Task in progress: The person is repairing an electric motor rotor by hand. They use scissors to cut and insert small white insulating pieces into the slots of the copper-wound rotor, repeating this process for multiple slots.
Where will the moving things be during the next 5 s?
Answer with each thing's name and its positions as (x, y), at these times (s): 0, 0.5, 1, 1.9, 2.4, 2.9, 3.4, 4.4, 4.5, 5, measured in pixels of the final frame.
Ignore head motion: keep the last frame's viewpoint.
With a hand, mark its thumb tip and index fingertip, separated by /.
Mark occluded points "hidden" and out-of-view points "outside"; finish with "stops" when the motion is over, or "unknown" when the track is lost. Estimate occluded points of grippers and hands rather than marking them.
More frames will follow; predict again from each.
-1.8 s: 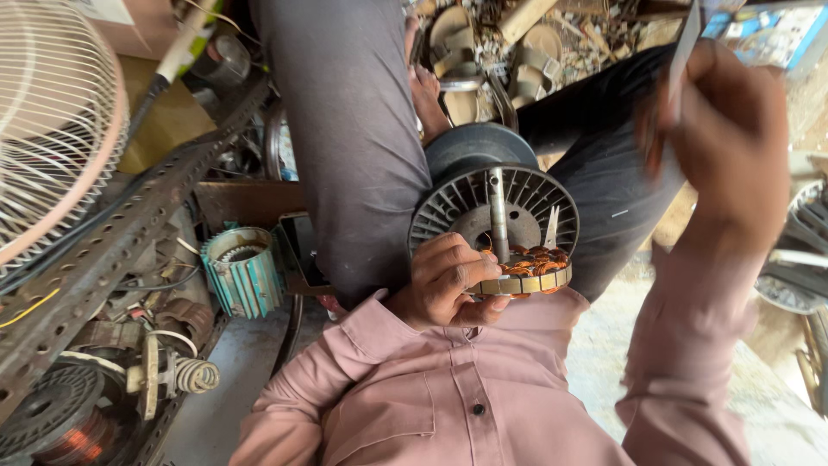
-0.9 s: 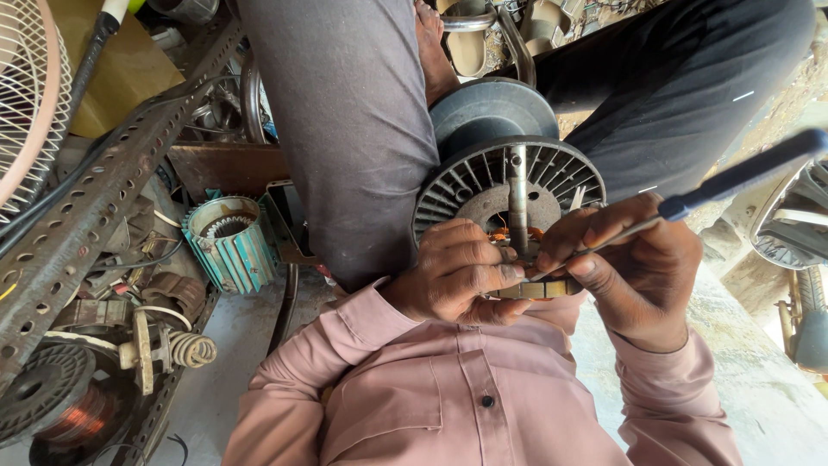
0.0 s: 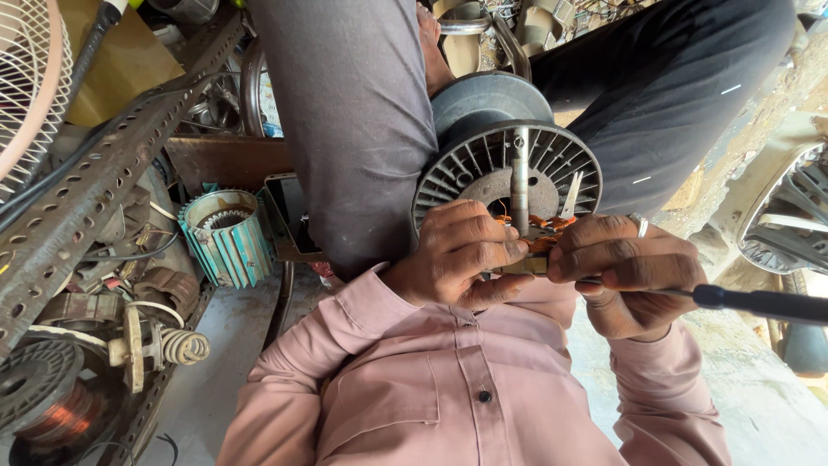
blue-handled screwdriver: (705, 296) (688, 318) (795, 183) (586, 330) stops
orange-handled scissors: (568, 210) (568, 210) (568, 210) (545, 218) (547, 223) (538, 273) (535, 318) (561, 315) (585, 240) (559, 220)
small white insulating piece: hidden hidden hidden hidden (494, 300) (516, 302) (550, 343) (541, 325) (534, 312) (520, 308)
left hand: (533, 289)/(518, 252) (530, 287)/(513, 252) (548, 291)/(522, 246) (504, 259)/(507, 257) (489, 296)/(489, 284) (511, 304)/(514, 294) (544, 351)/(544, 341) (529, 338)/(534, 321) (520, 327)/(529, 313) (510, 314)/(507, 303)
right hand: (587, 285)/(607, 273) (571, 283)/(605, 280) (669, 203)/(677, 193) (551, 257)/(571, 239) (538, 264)/(571, 232) (549, 310)/(558, 266) (515, 368)/(531, 327) (543, 340)/(551, 319) (570, 273)/(598, 250) (544, 234)/(568, 250)

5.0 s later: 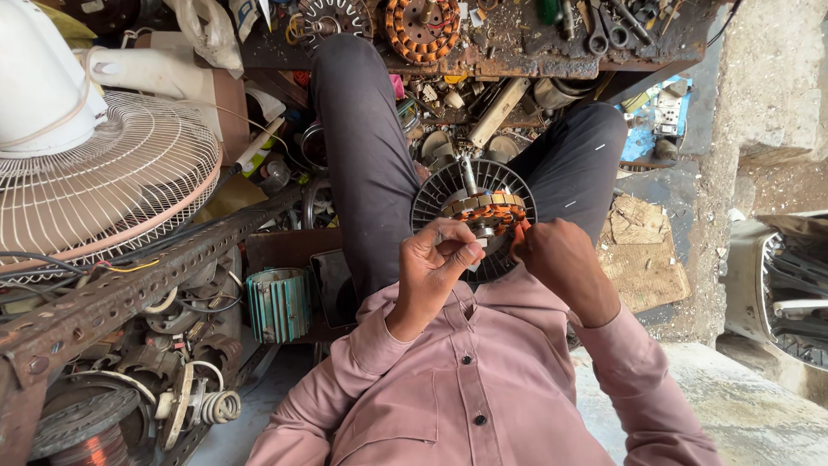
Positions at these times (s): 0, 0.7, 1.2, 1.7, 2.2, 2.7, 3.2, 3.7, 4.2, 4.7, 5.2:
copper-wound rotor with steel shaft: (483, 210) (483, 210) (483, 210) (483, 210) (483, 210) (483, 210) (483, 210) (499, 197) (495, 197) stops
orange-handled scissors: (521, 230) (533, 217) stops
small white insulating piece: (481, 242) (511, 266) (513, 271) (505, 261) (509, 264) (509, 264) (510, 240) (511, 216) (520, 216) (507, 226) (503, 226)
left hand: (475, 247)/(472, 241) (507, 265)/(502, 264) (511, 274)/(508, 270) (494, 259)/(491, 252) (509, 260)/(505, 261) (509, 268)/(510, 262) (497, 234)/(490, 223) (504, 219)/(496, 191) (508, 223)/(491, 192) (500, 224)/(487, 208) (489, 217)/(485, 188)
right hand: (512, 238)/(536, 252) (528, 268)/(521, 259) (519, 271)/(515, 266) (509, 264)/(514, 258) (521, 272)/(518, 258) (513, 268)/(516, 261) (527, 239)/(531, 235) (521, 218)/(520, 211) (528, 220)/(533, 213) (529, 235)/(521, 219) (509, 233)/(514, 220)

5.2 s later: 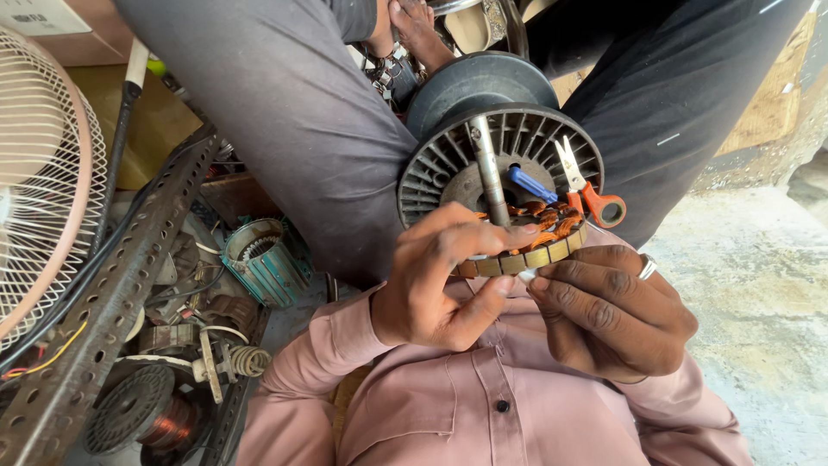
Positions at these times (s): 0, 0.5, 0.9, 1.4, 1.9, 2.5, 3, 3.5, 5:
copper-wound rotor with steel shaft: (510, 246) (506, 247) (500, 248) (496, 250) (497, 243) (486, 225) (487, 229) (501, 243) (503, 226)
orange-handled scissors: (583, 190) (583, 190) (583, 190) (583, 190) (583, 190) (583, 190) (583, 190) (583, 190) (612, 239)
small white insulating piece: (527, 276) (526, 273) (523, 270) (516, 272) (512, 273) (499, 246) (495, 248) hidden hidden
left hand: (503, 274)/(497, 243) (510, 274)/(500, 248) (507, 272)/(495, 248) (482, 282)/(497, 236) (518, 288)/(470, 257) (511, 265)/(434, 259) (509, 267)/(436, 271) (478, 275)/(425, 255) (486, 282)/(482, 271)
right hand: (536, 279)/(544, 278) (541, 271)/(543, 270) (548, 265)/(535, 270) (536, 274)/(523, 275) (527, 278)/(550, 262) (516, 269)/(516, 240) (511, 265)/(516, 235) (596, 219)/(613, 209) (601, 258)/(614, 229)

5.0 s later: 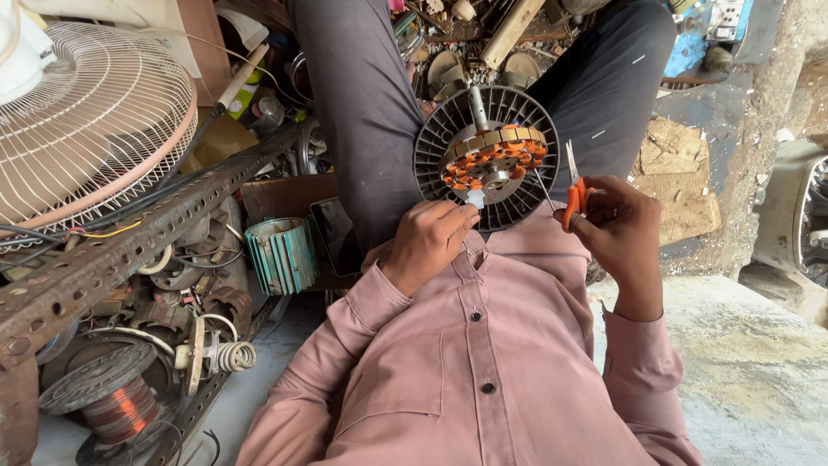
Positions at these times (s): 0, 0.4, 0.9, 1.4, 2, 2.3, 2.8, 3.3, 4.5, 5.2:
orange-handled scissors: (574, 189) (562, 213) (512, 245) (514, 251) (520, 254) (560, 203) (535, 171) (543, 153) stops
small white insulating piece: (475, 199) (471, 207) (494, 214) (500, 222) (498, 222) (487, 210) (468, 213) (512, 240) (507, 245) (511, 236)
left hand: (478, 220)/(475, 209) (468, 213)/(468, 195) (489, 218)/(490, 208) (492, 223)/(495, 215) (493, 225)/(495, 219) (484, 219)/(486, 204) (462, 215)/(459, 213) (502, 241)/(499, 222) (497, 238)/(491, 223) (505, 231)/(502, 231)
right hand: (568, 212)/(576, 186) (550, 233)/(557, 202) (502, 277)/(503, 241) (507, 279)/(499, 246) (513, 281)/(516, 259) (542, 224)/(542, 205) (533, 188)/(536, 176) (530, 233)/(520, 231) (501, 246)/(510, 241) (523, 243)/(517, 230)

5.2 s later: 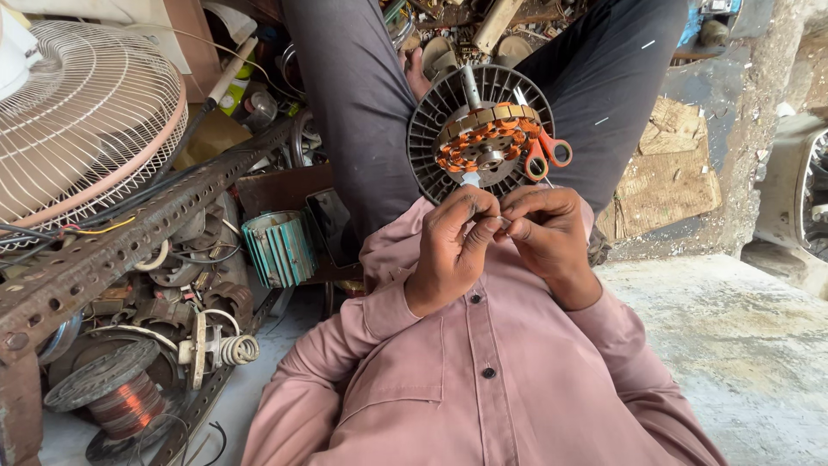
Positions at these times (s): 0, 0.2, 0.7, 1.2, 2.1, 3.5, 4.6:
copper-wound rotor with steel shaft: (486, 138) (486, 138) (486, 138) (486, 145) (491, 146) (475, 136) (471, 128)
small white insulating piece: (505, 221) (504, 220) (506, 208) (506, 185) (506, 144) (492, 154) (491, 154)
left hand: (498, 216)/(495, 216) (501, 219)/(495, 216) (492, 202)/(486, 195) (482, 146)/(481, 124) (498, 154)/(501, 117) (477, 147)/(473, 120) (471, 146)/(466, 117)
right hand: (517, 227)/(510, 215) (517, 228)/(513, 217) (501, 217)/(505, 200) (524, 142)/(528, 139) (521, 152)/(517, 134) (500, 155)/(501, 144) (497, 162)/(495, 146)

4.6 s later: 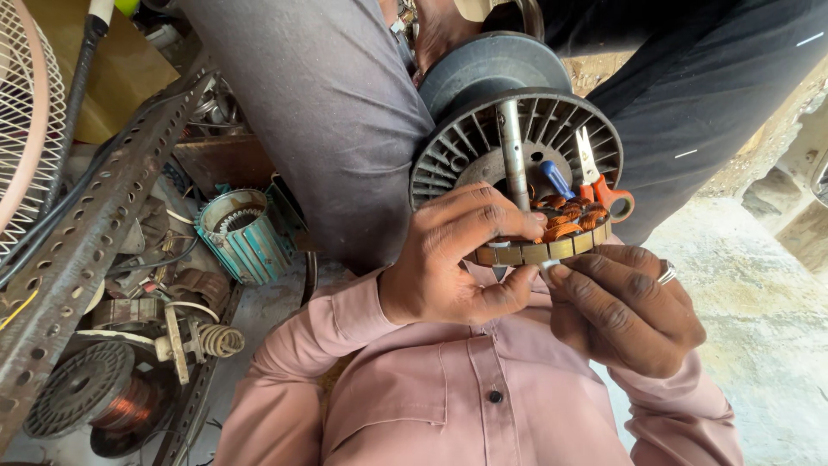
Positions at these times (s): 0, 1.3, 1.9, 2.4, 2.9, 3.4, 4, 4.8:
copper-wound rotor with steel shaft: (530, 233) (533, 206) (552, 243) (542, 210) stops
orange-handled scissors: (595, 185) (595, 185) (595, 185) (615, 191) (654, 252) (536, 298) (544, 306) (598, 213)
small white insulating piece: hidden hidden hidden (512, 241) (517, 260) (541, 294) (547, 308) (516, 301)
left hand: (526, 263)/(530, 230) (546, 269)/(516, 254) (534, 290)/(501, 265) (511, 257)/(513, 241) (512, 281)/(507, 276) (533, 299)/(536, 291) (539, 312)/(541, 301) (510, 309)/(508, 304)
right hand: (556, 271)/(561, 264) (560, 268)/(570, 237) (628, 252)/(654, 214) (604, 232)/(637, 191) (628, 293)/(649, 251) (517, 341)/(528, 306) (533, 345)/(538, 310) (595, 234)/(612, 225)

